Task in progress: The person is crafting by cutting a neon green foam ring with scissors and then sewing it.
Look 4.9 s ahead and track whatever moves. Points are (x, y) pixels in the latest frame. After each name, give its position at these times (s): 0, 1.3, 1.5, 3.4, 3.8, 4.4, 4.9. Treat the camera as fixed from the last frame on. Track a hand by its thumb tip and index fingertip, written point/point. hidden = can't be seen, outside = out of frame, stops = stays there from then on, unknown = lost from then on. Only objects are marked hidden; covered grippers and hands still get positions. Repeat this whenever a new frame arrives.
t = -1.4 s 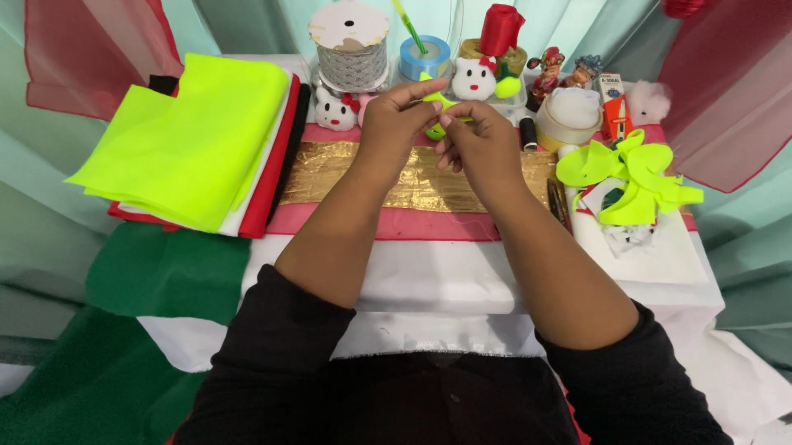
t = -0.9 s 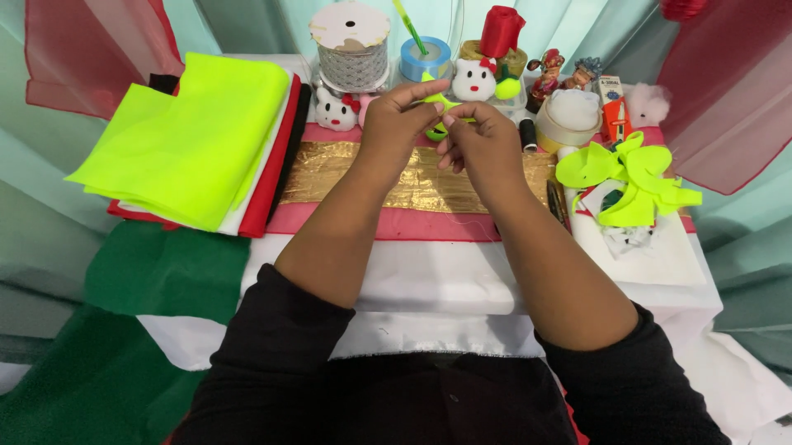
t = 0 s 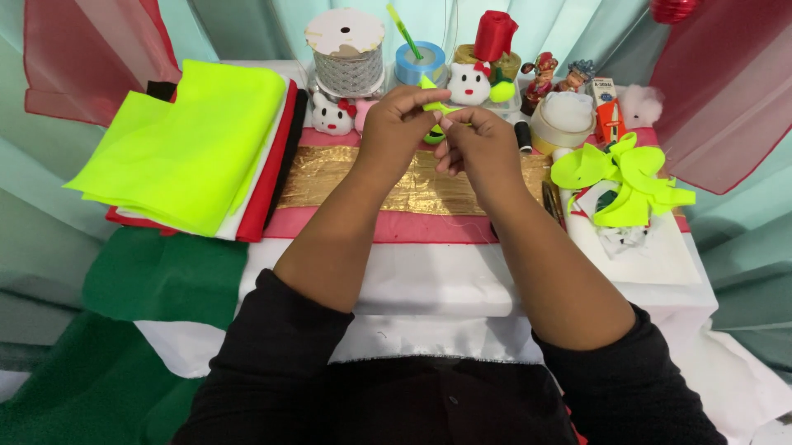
neon green foam ring: (437, 109) (451, 137) (455, 138) (438, 144) (440, 140) (443, 140) (448, 138)
left hand: (436, 116)/(443, 91) (442, 127)/(451, 93) (444, 129)/(455, 94) (425, 142)/(451, 113) (431, 134)/(452, 108) (437, 121)/(446, 96) (439, 122)/(447, 93)
right hand: (444, 120)/(442, 123) (464, 115)/(461, 115) (482, 103)/(477, 111) unknown

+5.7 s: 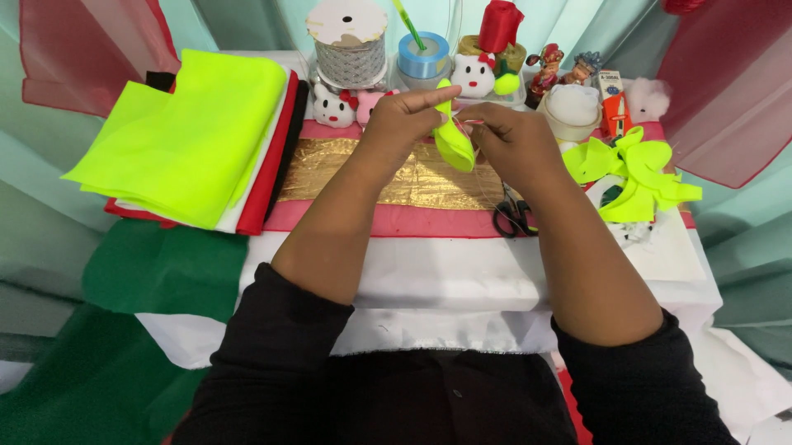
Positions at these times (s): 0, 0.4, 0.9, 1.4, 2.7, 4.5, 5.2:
neon green foam ring: (450, 133) (453, 134) (453, 136) (455, 138) (466, 124) (443, 111) (441, 107)
left hand: (440, 116)/(451, 87) (441, 118)/(454, 90) (441, 119)/(453, 92) (446, 120)/(457, 90) (453, 138)/(466, 104) (430, 105)/(440, 69) (438, 106)/(445, 82)
right hand: (476, 124)/(457, 110) (478, 126)/(458, 112) (478, 126)/(460, 115) (474, 122)/(456, 112) (489, 108)/(487, 100) outside (454, 121)/(450, 125)

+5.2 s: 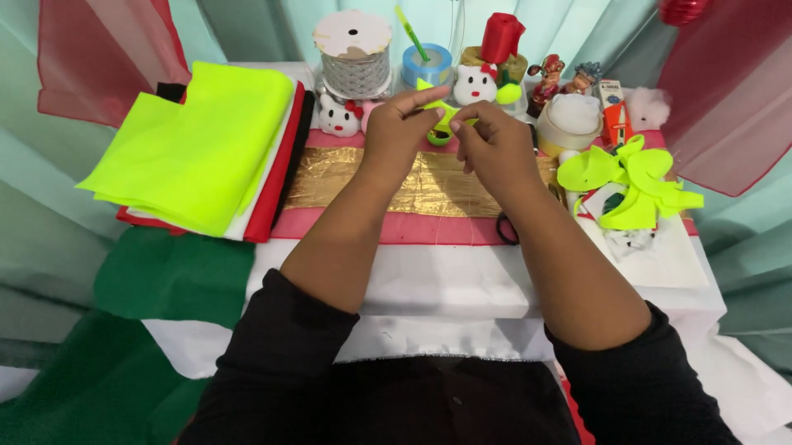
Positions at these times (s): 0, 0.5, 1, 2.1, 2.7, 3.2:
neon green foam ring: (443, 112) (444, 112) (444, 112) (448, 114) (464, 141) (464, 143)
left hand: (441, 111)/(447, 88) (442, 112)/(449, 90) (445, 114)/(454, 93) (448, 125)/(460, 102) (455, 132)/(468, 102) (455, 134)/(472, 105)
right hand: (457, 126)/(453, 130) (457, 129)/(453, 134) (457, 128)/(455, 135) (459, 129)/(454, 129) (471, 120)/(467, 117) (538, 95)/(538, 100)

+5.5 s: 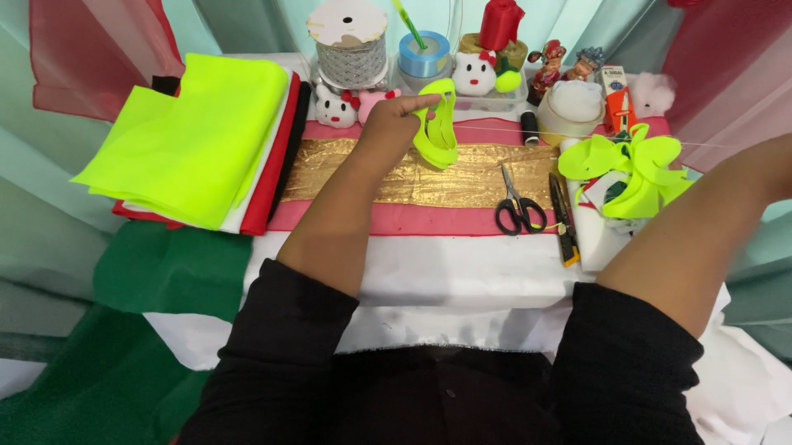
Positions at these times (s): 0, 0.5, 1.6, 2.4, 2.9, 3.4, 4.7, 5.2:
neon green foam ring: (436, 127) (439, 124) (443, 130) (451, 134) (453, 137) (454, 138) (451, 133) (451, 133)
left hand: (410, 129)/(438, 102) (419, 120)/(439, 92) (431, 113)/(451, 80) (434, 112)/(449, 94) (442, 122)/(456, 99) (447, 123)/(456, 97) (430, 133)/(455, 104) (431, 133)/(453, 104)

